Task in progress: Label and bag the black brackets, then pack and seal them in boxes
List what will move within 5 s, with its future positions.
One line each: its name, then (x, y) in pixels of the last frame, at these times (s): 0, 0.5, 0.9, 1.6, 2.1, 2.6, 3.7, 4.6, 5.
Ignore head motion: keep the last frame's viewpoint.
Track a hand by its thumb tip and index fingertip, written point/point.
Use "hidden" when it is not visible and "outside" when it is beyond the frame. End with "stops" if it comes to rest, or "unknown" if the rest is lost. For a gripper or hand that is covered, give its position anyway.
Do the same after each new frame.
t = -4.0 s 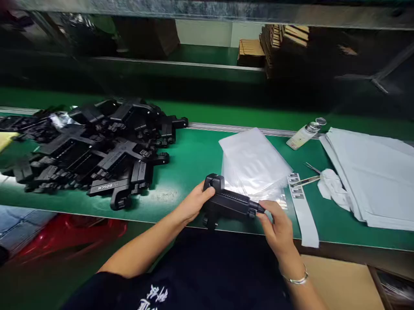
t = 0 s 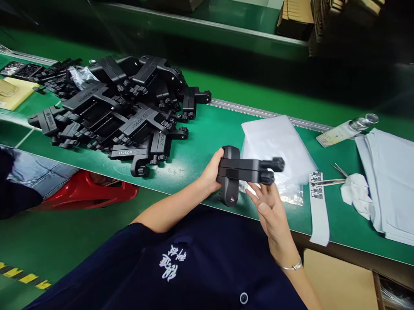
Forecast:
black plastic bracket: (245, 171) (263, 189) (271, 195) (252, 184) (225, 168) (231, 163) (231, 163) (230, 172) (224, 170)
white strip of barcode labels: (319, 209) (319, 209) (319, 209) (319, 209) (319, 198) (301, 208) (326, 207) (335, 186) (335, 186)
small barcode label: hidden hidden hidden hidden hidden hidden (381, 245) (236, 174) (234, 175)
left hand: (224, 147)/(239, 156) (258, 176)/(262, 160) (246, 206)/(258, 165) (234, 162)/(246, 173) (224, 148)/(223, 144) (295, 206)/(293, 208) (347, 202)/(345, 200) (222, 164)/(227, 155) (223, 165)/(228, 155)
right hand: (255, 200)/(260, 174) (266, 197)/(262, 182) (275, 207)/(278, 185) (265, 195)/(267, 187) (316, 202)/(318, 195) (313, 209)/(323, 209) (395, 255)/(375, 248) (245, 173)/(245, 177) (239, 171)/(241, 176)

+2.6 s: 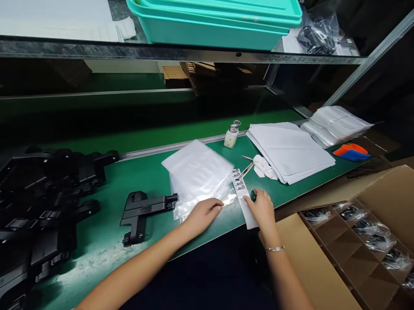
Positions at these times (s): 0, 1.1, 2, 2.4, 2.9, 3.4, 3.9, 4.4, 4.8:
black plastic bracket: (144, 211) (144, 211) (149, 217) (141, 220) (140, 221) (139, 221) (140, 221) (141, 220) (148, 216)
white strip of barcode labels: (245, 199) (251, 188) (249, 170) stops
small barcode label: hidden (274, 195) (164, 213) (164, 214) stops
left hand: (221, 206)/(224, 208) (247, 180)/(250, 178) (149, 212)/(153, 199) (150, 212)/(153, 198) (149, 212)/(154, 199) (149, 212)/(154, 199) (149, 212)/(153, 198) (153, 230)/(163, 221) (166, 230)/(170, 213)
right hand: (245, 195)/(252, 191) (280, 196)/(275, 199) (171, 206)/(173, 209) (167, 208)/(171, 210) (167, 208)/(170, 211) (167, 209)/(170, 212) (168, 209)/(171, 211) (169, 208)/(171, 208) (175, 211)/(167, 200)

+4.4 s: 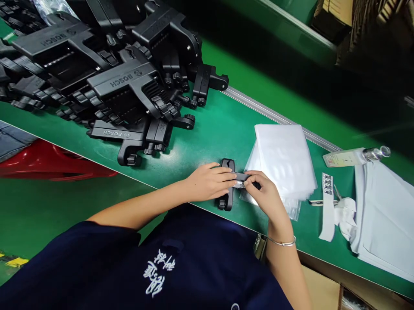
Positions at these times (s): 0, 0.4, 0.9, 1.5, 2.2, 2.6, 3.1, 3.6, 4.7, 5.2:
black plastic bracket: (233, 182) (239, 183) (239, 190) (315, 246) (312, 238) (297, 224) (294, 223) (299, 226) (264, 233) (261, 209)
small barcode label: (239, 184) (239, 186) (241, 191) hidden hidden hidden hidden hidden hidden (262, 205)
clear plastic bag: hidden hidden hidden (267, 183) (221, 157) (218, 151) (217, 157) (216, 159) (218, 166) (227, 167)
clear plastic bag: hidden hidden hidden hidden (223, 154) (215, 146) (215, 147) (213, 149) (215, 160) (215, 160)
left hand: (227, 191)/(235, 188) (235, 199)/(245, 188) (214, 147)/(219, 142) (283, 177)/(276, 181) (212, 190)/(212, 189) (233, 191)/(242, 172) (232, 158)/(230, 159) (215, 159)/(217, 156) (232, 185)/(233, 187) (238, 198)/(236, 203)
right hand: (247, 183)/(247, 184) (249, 190)/(247, 172) (248, 197)/(251, 183) (296, 236)/(320, 236) (293, 230)/(310, 232) (283, 222)/(300, 221) (279, 221)/(295, 217) (283, 220)/(298, 216) (267, 232)/(271, 217) (266, 215)/(267, 207)

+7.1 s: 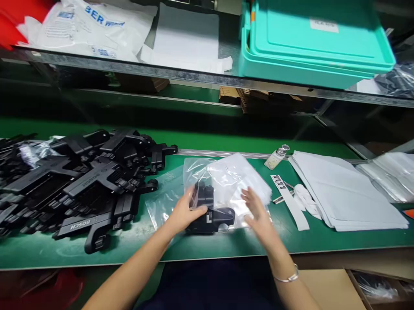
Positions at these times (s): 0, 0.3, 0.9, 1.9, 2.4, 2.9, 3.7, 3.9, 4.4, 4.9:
black plastic bracket: (210, 215) (230, 224) outside hidden hidden hidden hidden hidden hidden hidden
black plastic bracket: (38, 175) (38, 175) (38, 175) (38, 175) (40, 171) (107, 207) (227, 218) (229, 222) (237, 226) (230, 225)
small barcode label: (209, 218) (256, 247) outside hidden hidden hidden hidden hidden hidden hidden
clear plastic bag: (208, 196) (230, 220) outside hidden hidden hidden hidden hidden hidden hidden
left hand: (208, 206)/(204, 183) (226, 232)/(232, 212) (267, 251)/(274, 240) (232, 236)/(237, 223) (49, 173)/(38, 167) (125, 209)/(141, 189) (220, 224)/(216, 208) (218, 218)/(218, 204) (220, 234)/(226, 225) (217, 230)/(216, 207)
right hand: (244, 208)/(251, 184) (219, 199)/(222, 203) outside unknown

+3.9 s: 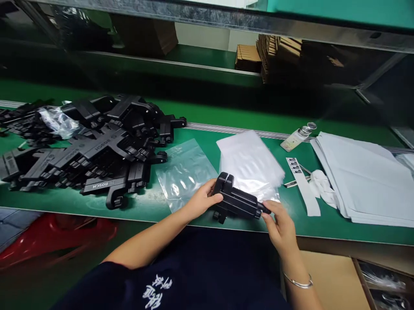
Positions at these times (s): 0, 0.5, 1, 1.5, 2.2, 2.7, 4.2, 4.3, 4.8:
black plastic bracket: (235, 201) (243, 206) (236, 203) (227, 200) (223, 196) (228, 196) (228, 189) (230, 190) (226, 185)
left hand: (225, 196)/(226, 183) (226, 211)/(232, 204) (223, 208)/(223, 185) (215, 198)/(216, 182) (209, 185)/(212, 179) (204, 179)/(214, 177) (206, 171)/(217, 169) (208, 171)/(217, 169) (205, 163)/(216, 171)
right hand: (263, 212)/(262, 202) (257, 211)/(263, 196) (253, 214)/(257, 197) (261, 202)/(252, 199) (254, 203)/(250, 198) (252, 196)/(246, 199) (253, 192)/(249, 190) (255, 191)/(249, 191) (248, 197)/(244, 188)

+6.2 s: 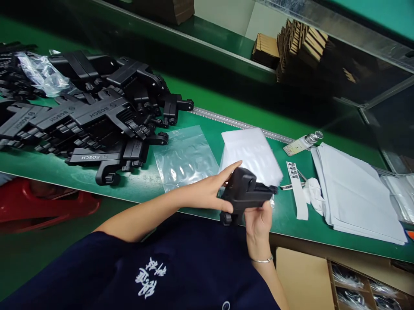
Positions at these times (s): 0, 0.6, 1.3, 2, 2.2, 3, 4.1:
black plastic bracket: (246, 195) (234, 189) (215, 187) (203, 170) stops
white strip of barcode labels: (298, 190) (298, 190) (298, 190) (291, 200) (280, 207) (269, 211) (277, 212)
left hand: (235, 204)/(244, 167) (216, 180)/(221, 186) (215, 164)/(222, 166) (243, 184)/(241, 174) (279, 193)/(271, 179) (282, 204)/(283, 192) (278, 202)/(283, 195)
right hand: (265, 201)/(261, 185) (258, 191)/(251, 190) (236, 203)/(241, 184) (296, 199)/(294, 204) (282, 206)/(278, 207) (287, 205)/(286, 194) (290, 206)/(307, 195)

